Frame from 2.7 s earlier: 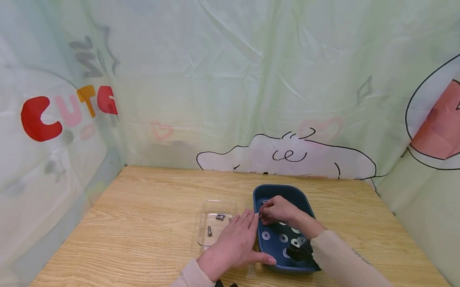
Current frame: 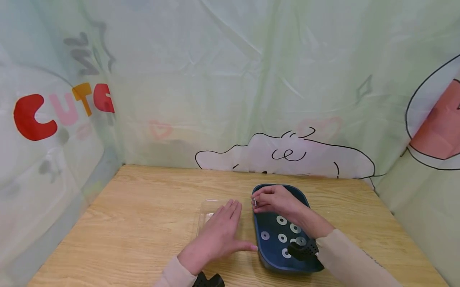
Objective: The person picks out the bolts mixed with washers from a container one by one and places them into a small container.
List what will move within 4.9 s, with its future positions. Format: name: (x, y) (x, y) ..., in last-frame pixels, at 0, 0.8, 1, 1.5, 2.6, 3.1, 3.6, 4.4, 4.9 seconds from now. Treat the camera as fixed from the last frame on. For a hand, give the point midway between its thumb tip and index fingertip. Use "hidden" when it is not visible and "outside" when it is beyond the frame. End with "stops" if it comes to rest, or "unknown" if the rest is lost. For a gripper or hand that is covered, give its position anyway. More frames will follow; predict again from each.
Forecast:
small metal bolt: (254, 203) (243, 203) (243, 204) (239, 209) (225, 219) (222, 223) (219, 224) (216, 225) (214, 225)
left hand: (260, 223) (239, 219) unknown
right hand: (265, 198) (253, 200) (251, 200) (246, 203) (232, 213) (227, 217) (224, 218) stops

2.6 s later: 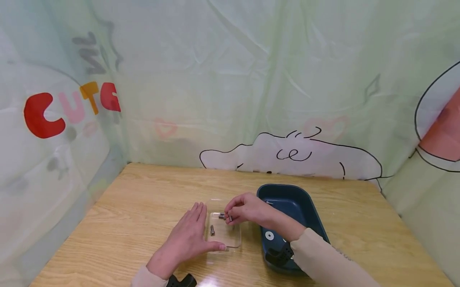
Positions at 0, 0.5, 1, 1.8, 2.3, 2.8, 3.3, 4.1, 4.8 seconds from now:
small metal bolt: (230, 218) (226, 223) (223, 224) (220, 224) (218, 224) (216, 231) stops
right hand: (237, 213) (231, 217) (229, 218) (229, 221) (229, 221) (229, 217) (236, 208) (258, 198) (274, 195)

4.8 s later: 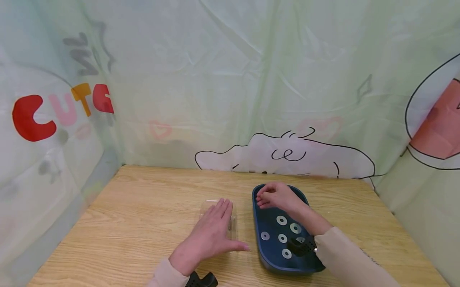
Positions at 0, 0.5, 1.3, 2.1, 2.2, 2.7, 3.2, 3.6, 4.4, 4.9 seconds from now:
small metal bolt: (265, 203) (265, 203) (265, 203) (262, 209) (262, 209) (258, 213) hidden hidden (257, 215) (259, 211)
left hand: (251, 223) (266, 227) unknown
right hand: (269, 195) (278, 197) (278, 200) (272, 202) (271, 204) (268, 209) (267, 210) (267, 211) (267, 207) (268, 202)

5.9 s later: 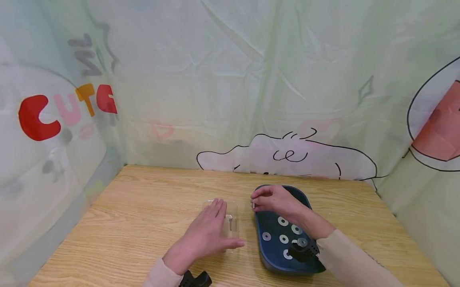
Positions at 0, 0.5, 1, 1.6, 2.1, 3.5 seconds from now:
small metal bolt: (254, 205) (242, 207) (230, 211) (220, 213) (218, 216) (215, 230)
left hand: (245, 220) (231, 219) (223, 221) (222, 222) unknown
right hand: (262, 198) (252, 200) (237, 203) (227, 207) (226, 212) (226, 224)

